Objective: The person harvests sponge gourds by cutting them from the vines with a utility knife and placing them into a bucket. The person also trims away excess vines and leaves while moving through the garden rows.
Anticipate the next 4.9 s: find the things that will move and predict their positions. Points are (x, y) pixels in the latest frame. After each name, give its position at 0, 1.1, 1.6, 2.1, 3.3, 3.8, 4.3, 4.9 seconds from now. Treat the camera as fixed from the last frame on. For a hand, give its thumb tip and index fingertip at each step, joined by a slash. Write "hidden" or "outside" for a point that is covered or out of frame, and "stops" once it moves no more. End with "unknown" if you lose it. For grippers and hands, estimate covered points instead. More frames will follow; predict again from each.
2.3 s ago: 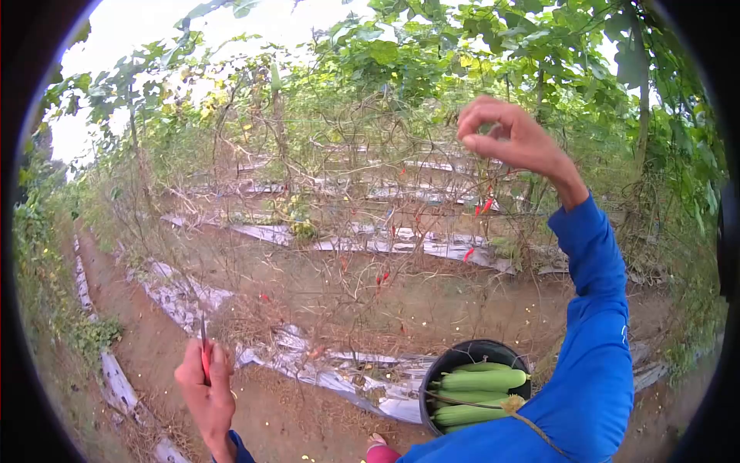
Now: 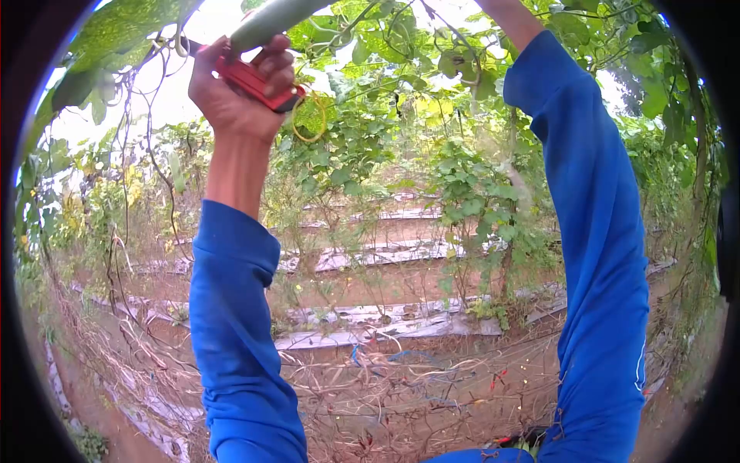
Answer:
red utility knife: (249, 79) (220, 188) hidden hidden hidden (75, 406) (58, 257) (95, 233)
dark green sponge gourd: (275, 16) (360, 43) hidden hidden hidden hidden hidden hidden
left hand: (217, 43)/(263, 21) (233, 200)/(256, 203) unknown
right hand: outside (380, 61)/(382, 63) unknown

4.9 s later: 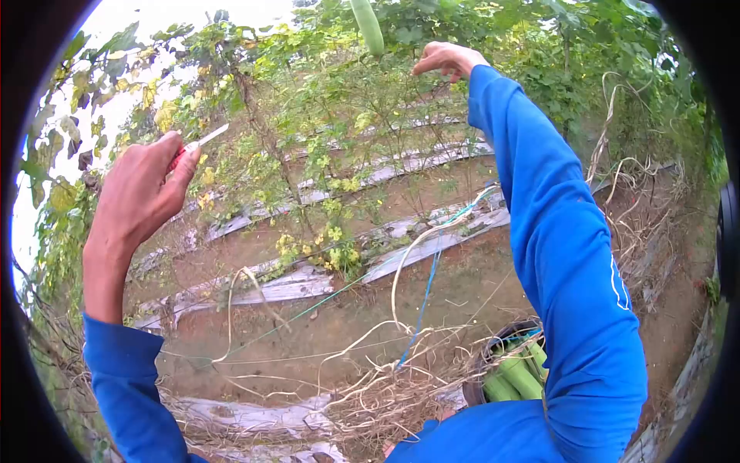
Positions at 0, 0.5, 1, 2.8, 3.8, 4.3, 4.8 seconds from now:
red utility knife: (183, 154) (198, 155) (288, 31) hidden outside outside outside
black bucket of gourds: (511, 368) (511, 368) (511, 368) (511, 368) (511, 368) outside outside
slender green sponge gourd: (367, 23) (368, 23) (369, 24) hidden hidden outside outside
left hand: (193, 150)/(166, 168) (207, 153)/(181, 168) (300, 32)/(269, 44) unknown
right hand: (415, 71)/(427, 66) (367, 42)/(385, 44) (360, 35)/(362, 37) unknown

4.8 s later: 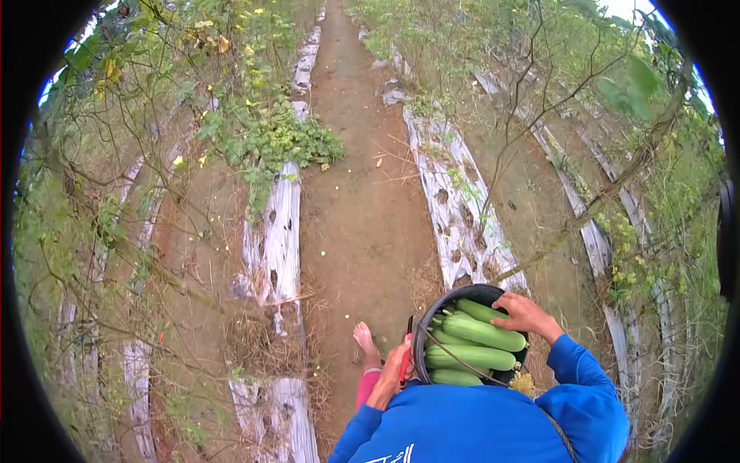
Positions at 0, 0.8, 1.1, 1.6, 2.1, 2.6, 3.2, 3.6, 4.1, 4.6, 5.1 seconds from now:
red utility knife: (406, 357) (356, 171) (356, 129) (344, 101) (335, 71) (312, 64) (270, 45) (261, 25) (264, 10) outside outside
black bucket of gourds: (469, 340) (396, 139) (388, 92) (364, 66) (351, 38) (341, 22) (302, 9) stops
slender green sponge gourd: (483, 314) (300, 6) stops
left hand: (407, 341)/(412, 355) (354, 159)/(362, 171) (351, 121)/(360, 131) (337, 97)/(346, 102) (330, 67)/(340, 72) (305, 64)/(314, 64) (265, 44)/(271, 45) (262, 23)/(263, 28) (267, 8)/(264, 13) outside outside
right hand: (496, 319)/(498, 304) (447, 139)/(447, 150) (421, 101)/(425, 113) (388, 75)/(392, 85) (366, 40)/(371, 49) (342, 35)/(348, 43) (301, 26)/(303, 32) (262, 0)/outside outside outside outside

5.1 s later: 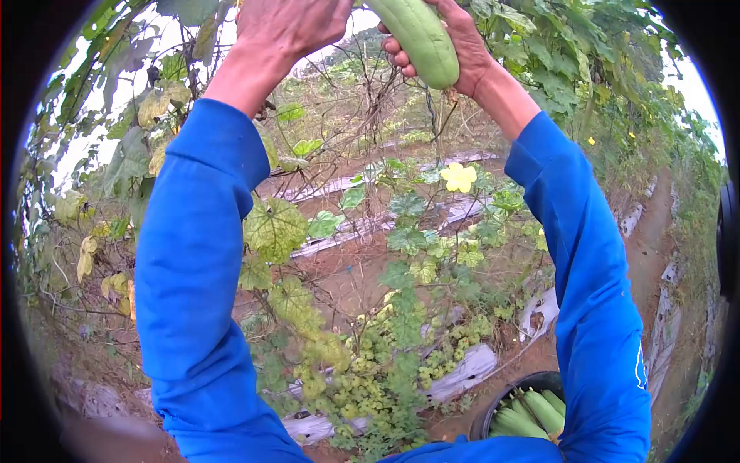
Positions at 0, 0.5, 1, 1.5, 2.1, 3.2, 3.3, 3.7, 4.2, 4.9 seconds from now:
red utility knife: (314, 153) (336, 263) (538, 404) (565, 409) (582, 354) (631, 283) (630, 281) (634, 260) (643, 238) (650, 234)
black bucket of gourds: (523, 414) (523, 414) (571, 431) (590, 436) (607, 378) (651, 300) (653, 295) (654, 273) (658, 252) (665, 243)
plump pale green sponge gourd: (419, 37) (550, 256) (617, 407) (606, 424) (619, 372) (655, 301) (655, 295) (659, 270) (664, 249) (668, 243)
left hand: outside/(317, 5) (347, 276)/(322, 288) (539, 404)/(530, 416) (568, 408)/(563, 416) (588, 348)/(584, 357) (632, 280)/(631, 285) (631, 278)/(631, 282) (635, 259)/(636, 262) (645, 236)/(646, 240) (650, 232)/(650, 235)
right hand: outside/(383, 25) (562, 240)/(536, 264) (612, 406)/(605, 411) (601, 432)/(610, 426) (629, 374)/(627, 376) (663, 305)/(661, 310) (663, 298)/(661, 304) (664, 271)/(664, 278) (669, 249)/(671, 260) (671, 243)/(672, 252)

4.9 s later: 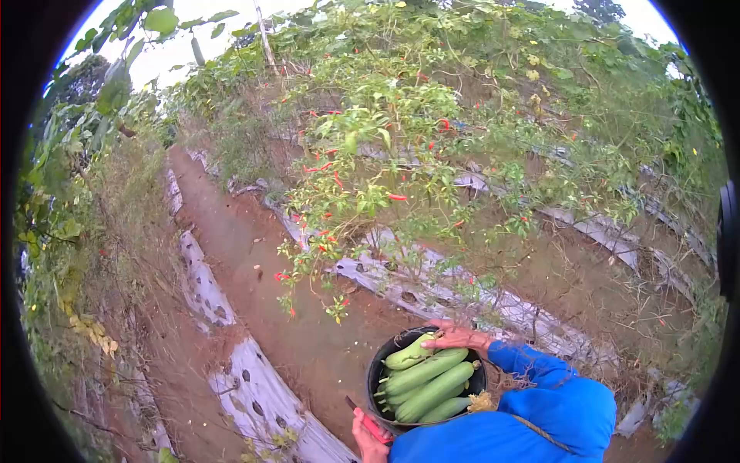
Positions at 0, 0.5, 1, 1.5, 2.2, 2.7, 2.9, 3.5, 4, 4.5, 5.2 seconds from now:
red utility knife: (370, 424) (289, 376) (236, 332) (221, 273) (209, 225) (204, 213) (200, 208) (185, 200) (180, 195) (184, 186) (183, 173)
black bucket of gourds: (427, 380) (335, 348) (265, 302) (251, 249) (227, 208) (219, 196) (214, 190) (198, 186) (192, 183) (195, 174) (190, 163)
plump pale green sponge gourd: (413, 352) (340, 319) (263, 280) (249, 232) (233, 197) (222, 189) (213, 185) (198, 183) (191, 177) (195, 172) (192, 160)
left hand: (358, 414)/(371, 420) (285, 366)/(293, 374) (233, 326)/(239, 332) (219, 267)/(223, 270) (209, 220)/(210, 223) (203, 210)/(206, 212) (199, 206)/(201, 207) (184, 199)/(186, 199) (179, 194)/(181, 193) (184, 184)/(185, 185) (182, 173)/(183, 173)
right hand: (425, 348)/(423, 329) (347, 307)/(355, 303) (265, 263)/(279, 269) (250, 224)/(263, 227) (234, 188)/(244, 190) (223, 181)/(229, 183) (214, 177)/(221, 178) (198, 176)/(206, 177) (191, 172)/(198, 173) (195, 166)/(201, 168) (192, 155)/(196, 157)

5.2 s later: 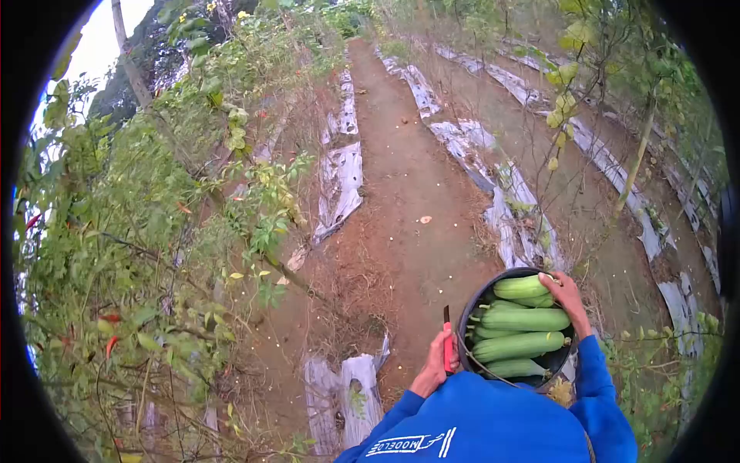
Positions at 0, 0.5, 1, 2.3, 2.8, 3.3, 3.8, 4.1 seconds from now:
red utility knife: (449, 344) (431, 230) (419, 172) (388, 97) (374, 78) (368, 73) (365, 67) (360, 63)
black bucket of gourds: (516, 329) (477, 207) (453, 156) (408, 87) (391, 70) (383, 67) (377, 61) (374, 58)
plump pale green sponge gourd: (523, 287) (472, 185) (450, 146) (407, 83) (392, 67) (383, 66) (377, 58) (375, 54)
left hand: (446, 333)/(452, 346) (428, 221)/(434, 228) (416, 164)/(422, 169) (388, 95)/(390, 96) (375, 77)/(376, 78) (368, 72)/(369, 73) (365, 66)/(366, 67) (361, 61)/(361, 63)
right hand: (543, 282)/(545, 284) (482, 173)/(489, 184) (455, 133)/(464, 143) (411, 75)/(415, 83) (396, 60)/(400, 66) (386, 60)/(389, 65) (380, 53)/(382, 56) (377, 49)/(379, 53)

